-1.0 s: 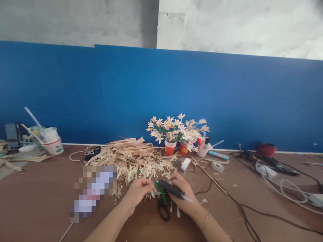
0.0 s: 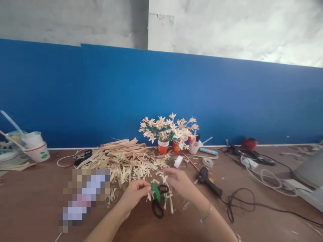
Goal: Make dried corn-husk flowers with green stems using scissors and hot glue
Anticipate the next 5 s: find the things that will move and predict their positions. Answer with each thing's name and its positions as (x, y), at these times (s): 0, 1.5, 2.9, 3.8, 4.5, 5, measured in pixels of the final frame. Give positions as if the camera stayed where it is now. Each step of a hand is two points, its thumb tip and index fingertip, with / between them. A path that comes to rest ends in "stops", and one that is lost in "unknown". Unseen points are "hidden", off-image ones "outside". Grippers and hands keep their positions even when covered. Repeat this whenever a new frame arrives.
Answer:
black-handled scissors: (157, 200) (157, 200) (157, 200) (154, 197) (171, 191) (165, 181)
green husk strip: (156, 191) (152, 185) (151, 185) hidden (139, 172) (143, 181)
small corn-husk flower: (150, 194) (150, 193) (151, 193) hidden (136, 180) (139, 185)
left hand: (153, 187)/(152, 191) (149, 186)/(150, 189) (150, 186)/(154, 182) unknown
right hand: (171, 179)/(165, 171) (151, 186)/(151, 188) (153, 183)/(150, 186) (162, 203)/(156, 192) (170, 197)/(167, 189) (160, 185)/(161, 178)

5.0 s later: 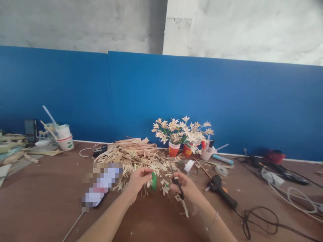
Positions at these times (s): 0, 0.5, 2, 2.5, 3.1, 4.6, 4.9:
black-handled scissors: (176, 182) (166, 197) (165, 191) (164, 191) (166, 190) (170, 184) (169, 192)
green husk strip: (154, 179) (152, 178) (157, 176) (157, 177) (159, 177) (157, 193) (157, 193)
small corn-husk flower: (149, 182) (147, 181) (156, 185) (158, 186) stops
left hand: (153, 175)/(153, 172) (150, 172)/(149, 169) (155, 180)/(154, 175) (155, 180)/(154, 177) (157, 181)/(154, 179) (156, 180)/(156, 175) (157, 177)/(155, 180)
right hand: (170, 185)/(171, 179) (161, 204)/(163, 200) (161, 196)/(161, 189) (161, 194)/(160, 189) (163, 193)/(161, 191) (171, 190)/(168, 181) (168, 196)/(168, 188)

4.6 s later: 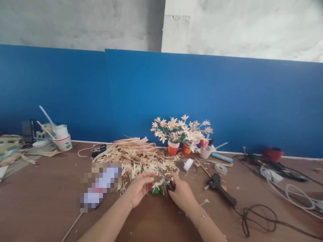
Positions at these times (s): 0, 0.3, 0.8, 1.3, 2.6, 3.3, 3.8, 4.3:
black-handled scissors: (168, 184) (168, 192) (163, 203) stops
small corn-husk flower: (157, 185) (158, 184) (161, 191) stops
small corn-husk flower: hidden hidden hidden hidden hidden (189, 170) (188, 161) (188, 159)
left hand: (155, 179)/(155, 174) (156, 176)/(154, 179) (159, 180)/(157, 183) (157, 179)/(157, 181) (158, 180)/(160, 183) (158, 180)/(160, 184) (157, 180)/(159, 182) (162, 182)/(164, 182)
right hand: (171, 189)/(168, 180) (167, 195)/(167, 187) (162, 209)/(161, 189) (166, 191)/(158, 179) (191, 168)/(188, 171) (191, 163)/(189, 163) (196, 164)/(193, 165) (188, 185)/(185, 190)

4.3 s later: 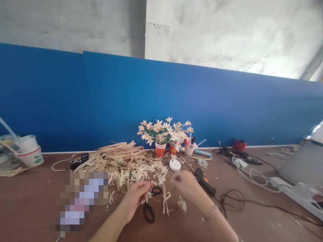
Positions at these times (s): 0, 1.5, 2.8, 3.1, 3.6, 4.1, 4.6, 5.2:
black hot glue gun: (203, 182) (203, 182) (203, 182) (203, 182) (203, 182) (198, 178) (205, 170) (160, 179)
small corn-husk flower: (149, 194) (129, 168) (132, 168) (131, 169) (139, 178) (143, 178) (143, 179) (146, 181)
left hand: (151, 184)/(152, 184) (133, 172)/(133, 172) (135, 173)/(135, 174) (135, 173)/(135, 173) (139, 174)/(140, 172) (142, 177)/(142, 174) (143, 178)/(142, 177) (146, 180)/(145, 182)
right hand: (175, 183)/(173, 188) (137, 220)/(139, 212) (169, 175)/(172, 182) (146, 199)/(140, 197) (165, 182)/(160, 179) (208, 184)/(205, 178) (206, 175)/(206, 172) (157, 181)/(159, 183)

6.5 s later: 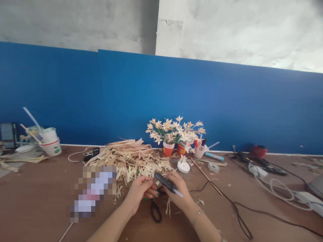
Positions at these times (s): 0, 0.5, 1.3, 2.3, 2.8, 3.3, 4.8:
black hot glue gun: (166, 182) (166, 183) (210, 181) (213, 185) stops
green husk strip: (146, 199) (146, 199) (146, 199) (146, 199) (146, 199) (146, 199) (153, 177)
small corn-husk flower: (154, 182) (155, 182) (153, 185) (150, 191) (151, 192) (147, 180) (151, 185)
left hand: (154, 180)/(153, 183) (155, 180)/(153, 183) (153, 179)/(152, 180) (150, 176)/(148, 177) (149, 175)/(149, 178) (146, 172)/(147, 175) (151, 180)/(151, 180)
right hand: (167, 186)/(164, 184) (168, 187)/(165, 185) (214, 187)/(215, 184) (162, 172)/(164, 176) (162, 179)/(160, 175) (148, 192)/(146, 191) (158, 175)/(153, 175)

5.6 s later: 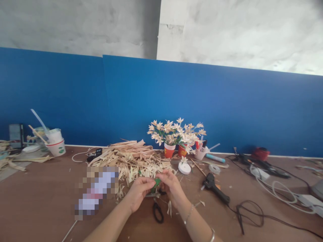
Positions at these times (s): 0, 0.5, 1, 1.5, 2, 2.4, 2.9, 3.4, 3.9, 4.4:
green husk strip: (157, 182) (154, 178) (157, 183) (154, 179) (154, 179) (157, 179) (154, 176) (154, 178) (154, 181) (152, 186)
left hand: (155, 183)/(155, 184) (153, 179)/(153, 180) (156, 182)/(156, 183) (159, 186)/(156, 189) (159, 186)/(157, 190) (159, 185)/(157, 188) (160, 184)/(157, 189) (161, 187)/(159, 191) (155, 178)/(154, 181) (152, 176)/(149, 180)
right hand: (160, 176)/(162, 173) (159, 172)/(157, 183) (161, 174)/(162, 176) (158, 177)/(160, 178) (158, 176)/(161, 178) (158, 177)/(163, 179) (158, 177)/(158, 179) (160, 178)/(160, 182) (156, 180)/(156, 184) (153, 181)/(154, 186)

